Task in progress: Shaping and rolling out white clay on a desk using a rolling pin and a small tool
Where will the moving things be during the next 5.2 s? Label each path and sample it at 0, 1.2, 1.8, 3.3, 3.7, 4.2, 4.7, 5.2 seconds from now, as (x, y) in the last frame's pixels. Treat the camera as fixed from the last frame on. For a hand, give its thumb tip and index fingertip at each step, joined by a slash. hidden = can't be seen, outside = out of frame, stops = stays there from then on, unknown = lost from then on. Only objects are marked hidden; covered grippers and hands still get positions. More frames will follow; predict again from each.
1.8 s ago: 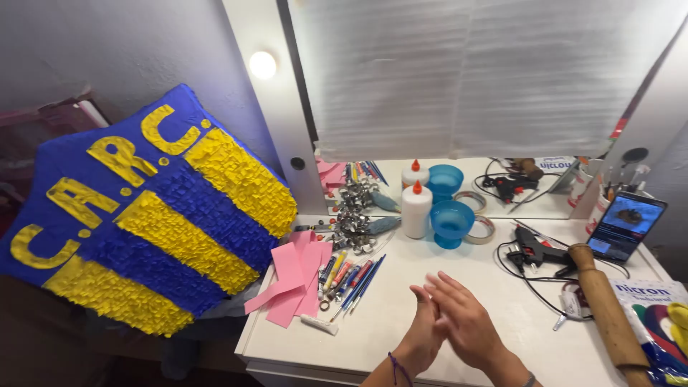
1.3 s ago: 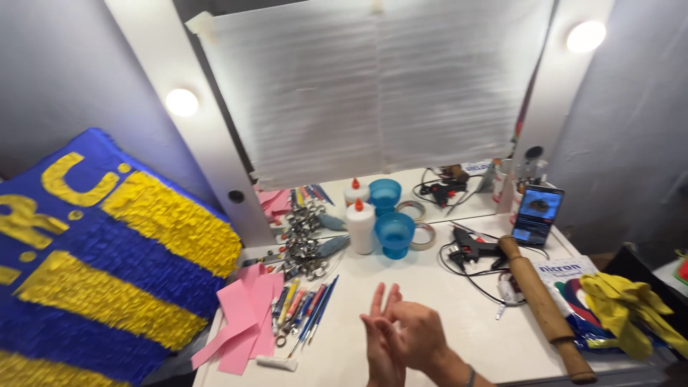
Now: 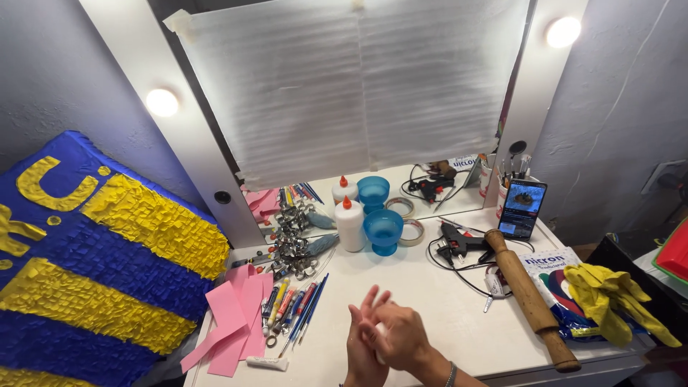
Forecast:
white clay: (375, 332) (385, 325) hidden hidden (390, 324) stops
wooden rolling pin: (527, 295) (527, 295) (525, 295) (385, 318) (385, 334) (386, 314) (392, 329) (401, 376)
left hand: (349, 307)/(377, 287) (364, 300)/(363, 283) (432, 314)/(396, 280) (355, 299)/(348, 264) (361, 324)/(350, 289) (360, 296)/(350, 259) (366, 314)/(351, 282) (390, 309)/(388, 283)
right hand: (361, 322)/(375, 331) (392, 338)/(391, 297) (510, 330)/(555, 311) (404, 300)/(405, 282) (410, 338)/(410, 299) (402, 298)/(410, 271) (407, 331)/(417, 291) (431, 366)/(428, 350)

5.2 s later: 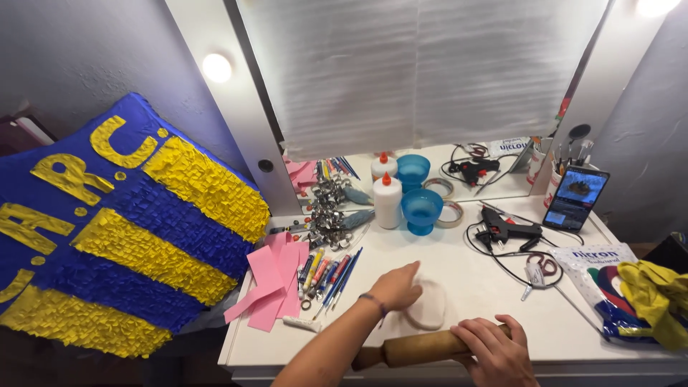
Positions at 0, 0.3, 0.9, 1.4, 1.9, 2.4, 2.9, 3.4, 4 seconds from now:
white clay: (427, 305) (428, 305) (436, 268) (419, 301) (421, 301) (421, 278) (418, 275) (414, 278) (415, 280)
wooden rolling pin: (428, 347) (450, 373) (454, 371) (445, 340) (432, 329) (434, 321) (435, 300) stops
left hand: (418, 286)/(418, 261) (429, 299)/(416, 277) (420, 259)/(424, 251) (378, 285)/(384, 274) (395, 293)/(398, 286) (422, 292)/(404, 270) (428, 284)/(416, 266) (431, 287)/(419, 277) (431, 288)/(422, 281)
right hand: (456, 343)/(455, 328) (484, 374)/(475, 348) (484, 377)/(482, 347) (474, 345)/(474, 319) (458, 342)/(453, 310) (463, 338)/(454, 304) (450, 272)/(452, 273) (424, 271)/(426, 273) (422, 273)/(430, 278)

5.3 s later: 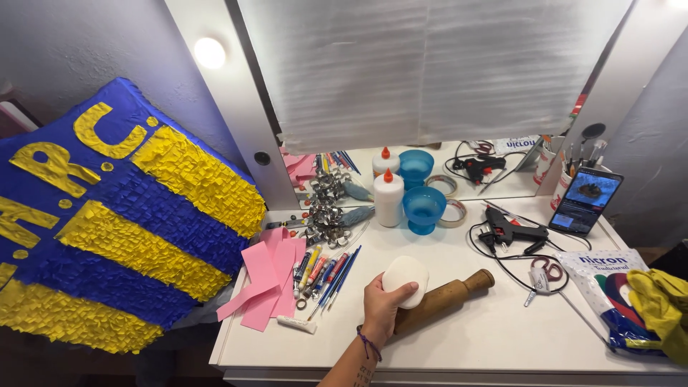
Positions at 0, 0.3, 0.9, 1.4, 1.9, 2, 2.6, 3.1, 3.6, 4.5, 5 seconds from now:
white clay: (406, 279) (415, 284) (420, 285) (418, 283) (420, 286) (421, 286) (436, 298) (426, 296) stops
wooden rolling pin: (430, 305) (430, 305) (430, 305) (430, 305) (430, 305) (430, 305) (462, 349) (456, 316) (421, 303) (424, 308) (423, 284)
left hand: (417, 286)/(401, 271) (421, 292)/(411, 274) (424, 294)/(414, 276) (424, 290)/(414, 275) (424, 292)/(416, 276) (425, 292)/(418, 278) (428, 302)/(441, 293) (408, 289)/(404, 273) (381, 290)/(373, 254) (388, 297)/(379, 263) (381, 253)/(370, 219)

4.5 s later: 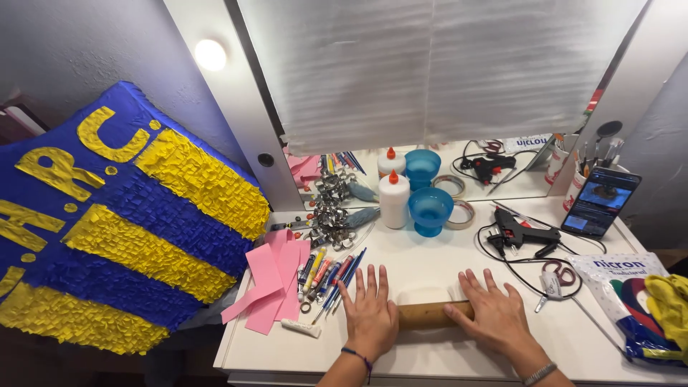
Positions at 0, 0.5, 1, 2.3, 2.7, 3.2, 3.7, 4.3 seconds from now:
white clay: (426, 299) (426, 299) (426, 299) (429, 314) (447, 304) (433, 314) stops
wooden rolling pin: (428, 315) (427, 289) (432, 320) outside outside (463, 329) (434, 318) (424, 299)
left hand: (392, 300)/(383, 265) (386, 254)/(374, 220) (402, 304)/(392, 273) (422, 294)/(423, 281) (424, 287)/(422, 277) (402, 292)/(388, 276) (390, 301)/(383, 265) (386, 278)/(375, 240)
right hand: (445, 305)/(460, 273) (437, 255)/(459, 227) (448, 322)/(464, 278) outside/(502, 380) outside/(506, 374) (483, 345)/(492, 313) (464, 308)/(470, 288) (454, 280)/(462, 254)

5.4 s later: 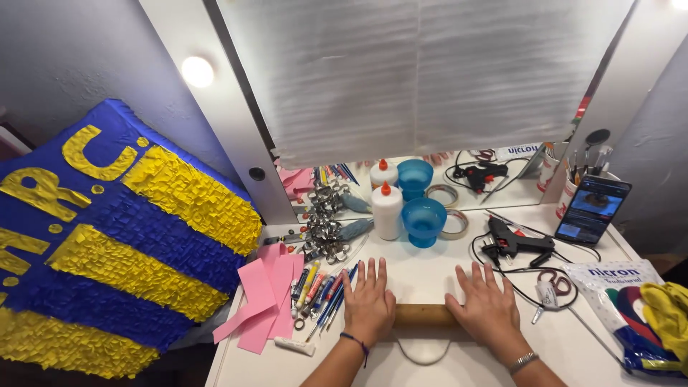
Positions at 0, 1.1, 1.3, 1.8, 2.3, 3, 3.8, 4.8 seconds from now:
white clay: (424, 340) (424, 340) (426, 337) (431, 341) (415, 317) (412, 322) stops
wooden rolling pin: (425, 316) (445, 356) outside outside outside outside outside outside
left hand: (388, 291)/(382, 260) (402, 297)/(406, 279) (423, 297)/(412, 291) (416, 296)/(414, 294) (395, 294)/(393, 300) (373, 297)/(377, 292) (395, 294)/(398, 298) (371, 317)/(369, 332)
right hand: (447, 295)/(458, 267) (465, 367)/(467, 340) outside/(478, 376) outside outside/(499, 379) outside/(493, 373) outside/(495, 379) outside/(495, 365)

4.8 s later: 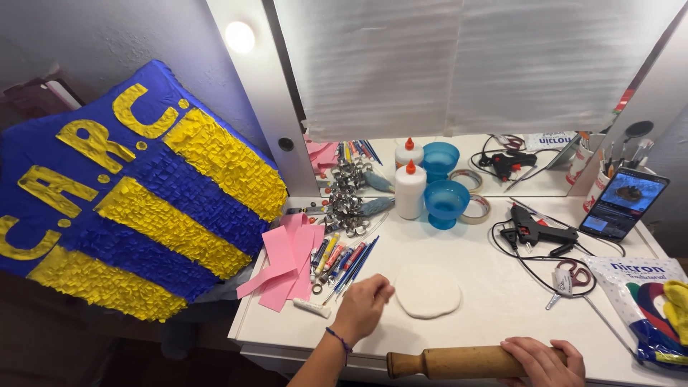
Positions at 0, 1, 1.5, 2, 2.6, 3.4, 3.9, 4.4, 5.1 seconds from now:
wooden rolling pin: (475, 362) (500, 365) (494, 361) (522, 353) (525, 352) (438, 302) (427, 274) (438, 306) (435, 291)
left hand: (389, 286)/(385, 300) (394, 261)/(396, 259) (358, 317)/(351, 309) (339, 368)/(340, 367) (411, 264)/(384, 240) (394, 283)/(391, 260) (381, 240)/(379, 214) (394, 293)/(386, 262) (401, 267)/(389, 238)
right hand: (499, 365)/(507, 340) (545, 371)/(535, 345) (521, 366)/(530, 339) (561, 362)/(557, 329) (557, 366)/(565, 335) (463, 316)/(466, 286) (438, 250)/(453, 239) (456, 321)/(470, 284) (455, 281)/(471, 256)

